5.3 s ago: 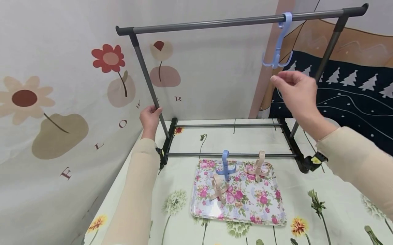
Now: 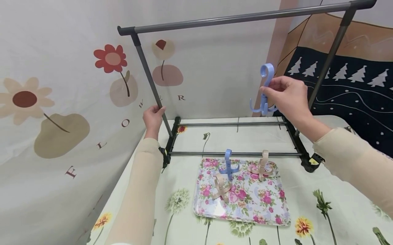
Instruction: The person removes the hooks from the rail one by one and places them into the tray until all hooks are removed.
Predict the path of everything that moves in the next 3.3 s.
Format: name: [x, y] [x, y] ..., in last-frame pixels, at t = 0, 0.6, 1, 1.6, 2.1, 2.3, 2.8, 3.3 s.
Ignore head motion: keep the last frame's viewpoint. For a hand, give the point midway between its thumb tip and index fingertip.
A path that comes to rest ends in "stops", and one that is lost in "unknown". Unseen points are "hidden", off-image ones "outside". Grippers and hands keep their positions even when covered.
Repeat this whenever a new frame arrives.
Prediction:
blue plastic multi-prong hook: [265, 92] [259, 110] [254, 123] [249, 146] [249, 162] [249, 169] [247, 181] [248, 185]
right hand: [260, 86] [253, 104] [249, 119] [244, 142] [244, 159] [243, 166] [242, 178] [243, 183]

